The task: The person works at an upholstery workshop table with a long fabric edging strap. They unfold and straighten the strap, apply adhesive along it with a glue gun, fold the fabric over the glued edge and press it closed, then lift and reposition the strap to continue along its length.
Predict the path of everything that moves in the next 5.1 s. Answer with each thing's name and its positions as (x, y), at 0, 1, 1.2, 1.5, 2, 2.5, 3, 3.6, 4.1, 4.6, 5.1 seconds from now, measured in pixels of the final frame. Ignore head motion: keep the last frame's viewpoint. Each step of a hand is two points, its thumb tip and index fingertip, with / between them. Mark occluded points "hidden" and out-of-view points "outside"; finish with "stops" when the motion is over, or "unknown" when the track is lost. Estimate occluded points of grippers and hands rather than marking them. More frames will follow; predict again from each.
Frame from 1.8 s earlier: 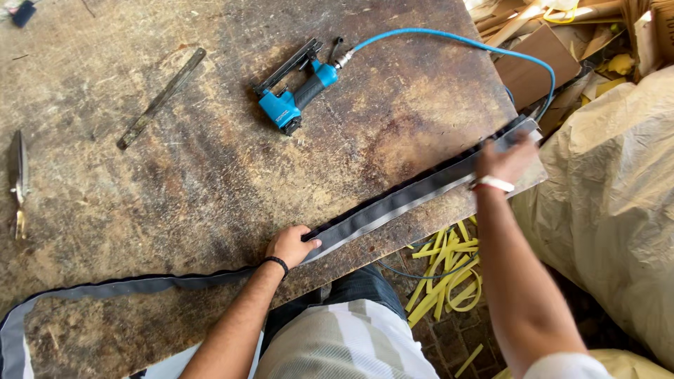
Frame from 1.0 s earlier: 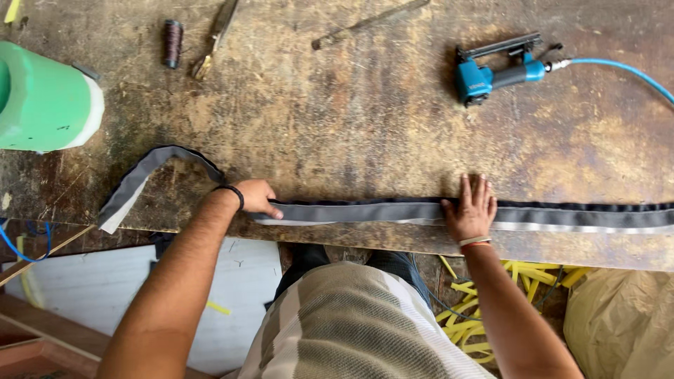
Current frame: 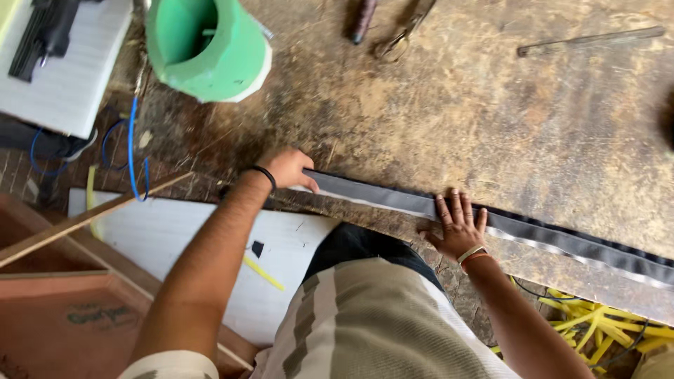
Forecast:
long grey and dark fabric strap: (548, 240) (417, 212) (405, 202) (361, 188) (490, 229) (490, 229) (490, 229) (490, 229) (494, 243) (493, 248) (494, 241)
metal glue spray gun with blue hose: (145, 42) (145, 42) (145, 42) (145, 42) (150, 31) (106, 20) outside outside outside outside outside
left hand: (319, 192)/(308, 176) (233, 146)/(231, 145) (230, 145)/(226, 140) (188, 108)/(177, 101) (185, 83)/(177, 81) (168, 124)/(162, 102) (355, 342)/(404, 322) (537, 295)/(559, 283) (663, 341)/outside (662, 347)/outside (662, 346)/outside
right hand: (421, 234)/(438, 195) (291, 198)/(302, 164) (283, 203)/(293, 162) (242, 178)/(243, 150) (166, 141)/(176, 121) (138, 112)/(186, 80) (460, 364)/(484, 366) outside outside outside outside

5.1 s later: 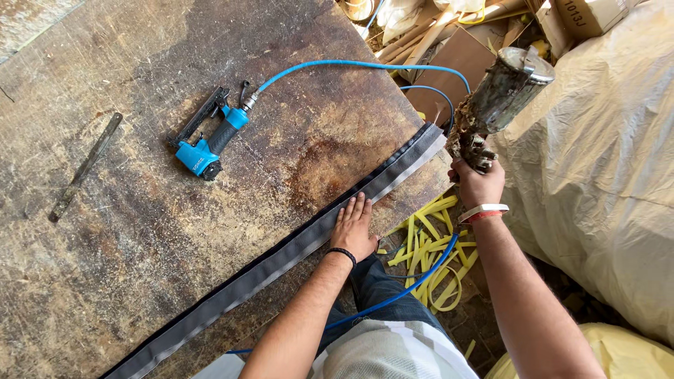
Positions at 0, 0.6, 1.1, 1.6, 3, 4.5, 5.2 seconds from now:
metal glue spray gun with blue hose: (493, 112) (441, 146) (449, 136) (453, 143) (351, 179) (197, 246) (131, 272)
left hand: (376, 237)/(367, 197) (344, 251)/(333, 216) (329, 259)/(319, 225) (320, 258)/(307, 226) (272, 288)/(257, 259) (201, 325)/(171, 311) (203, 324)/(163, 313)
right hand: (457, 159)/(466, 150) (422, 193)/(427, 188) (428, 180)/(432, 176) (433, 190)/(435, 187) (356, 224)/(359, 215) (245, 279)/(248, 267) (198, 294)/(195, 280)

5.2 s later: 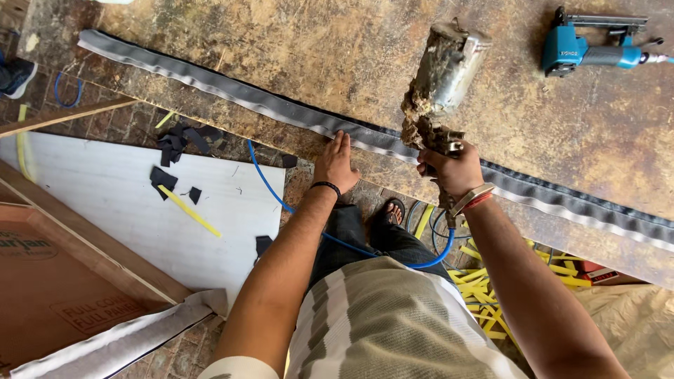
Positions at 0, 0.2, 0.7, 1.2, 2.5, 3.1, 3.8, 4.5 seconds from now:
metal glue spray gun with blue hose: (440, 93) (438, 99) (400, 93) (385, 91) (273, 37) (222, 20) outside (148, 5)
left hand: (357, 171)/(345, 133) (340, 154)/(331, 120) (301, 147)/(288, 111) (289, 149)/(279, 113) (241, 118)/(231, 85) (197, 107)/(182, 73) (171, 101)/(155, 72) (158, 91)/(145, 60)
right hand: (427, 157)/(431, 146) (420, 159)/(424, 152) (384, 151)/(389, 143) (368, 151)/(378, 143) (276, 96)/(280, 89) (224, 76)/(240, 54) (172, 53)/(186, 48) (161, 56)/(166, 33)

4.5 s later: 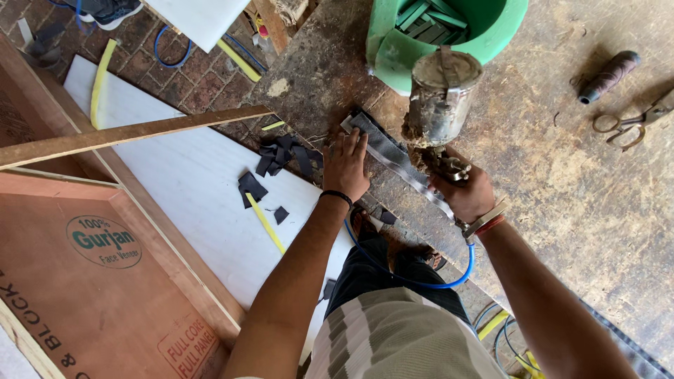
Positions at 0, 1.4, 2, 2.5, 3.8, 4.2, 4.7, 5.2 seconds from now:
metal glue spray gun with blue hose: (439, 118) (439, 111) (435, 110) (437, 102) outside outside outside outside
left hand: (361, 168)/(363, 133) (363, 172)/(363, 133) (362, 171)/(363, 134) (361, 171)/(362, 133) (350, 103)/(334, 69) (314, 54)/(315, 44) (321, 53)/(322, 48) (338, 149)/(347, 123)
right hand: (431, 178)/(438, 150) (429, 174)/(437, 145) (427, 171)/(436, 141) (426, 167)/(436, 138) (323, 107)/(358, 39) (333, 112)/(337, 96) (348, 139)/(352, 128) (474, 253)/(477, 244)

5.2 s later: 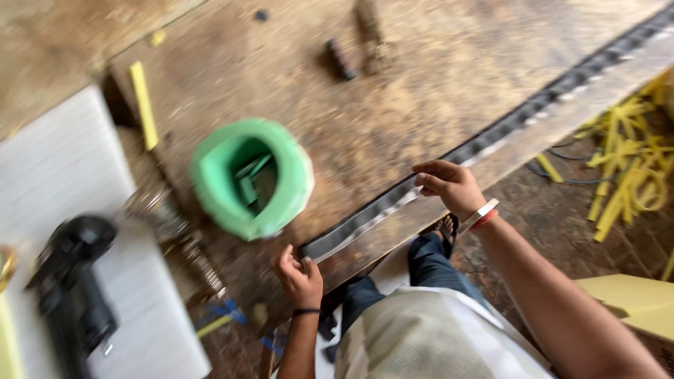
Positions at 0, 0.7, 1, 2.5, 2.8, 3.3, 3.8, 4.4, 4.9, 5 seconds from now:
long grey and dark fabric strap: (505, 126) (505, 126) (505, 126) (537, 107) (549, 102) (560, 97) (570, 93) (561, 106) (555, 111) (553, 110)
left hand: (306, 258)/(287, 245) (550, 128)/(553, 117) (599, 91)/(598, 88) outside outside outside outside outside outside outside
right hand: (421, 177)/(415, 170) outside/(667, 121) outside outside outside outside outside outside outside outside

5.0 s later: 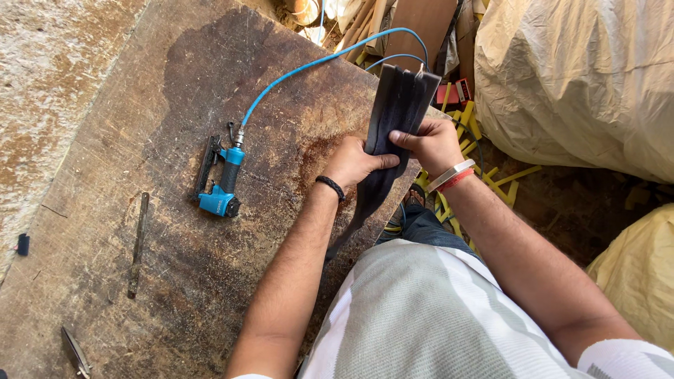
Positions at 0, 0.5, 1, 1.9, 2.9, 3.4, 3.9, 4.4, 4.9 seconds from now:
long grey and dark fabric strap: (350, 230) (353, 229) (344, 216) (341, 226) (326, 246) (322, 251) (319, 248) (316, 265) (320, 264)
left hand: (395, 163)/(388, 155) (400, 170)/(393, 160) (382, 167)/(376, 160) (376, 179)/(371, 169) (350, 198)/(350, 191) (347, 205)/(345, 197) (339, 209)/(338, 201) (336, 230)/(337, 217) (337, 241)/(338, 231)
right hand: (393, 134)/(392, 131) (407, 113)/(404, 112) (376, 138)/(373, 137) (362, 157)/(362, 150) (351, 173)/(349, 169) (343, 183)/(340, 179) (337, 172)/(336, 168) (336, 181)/(336, 180) (343, 204)/(343, 196)

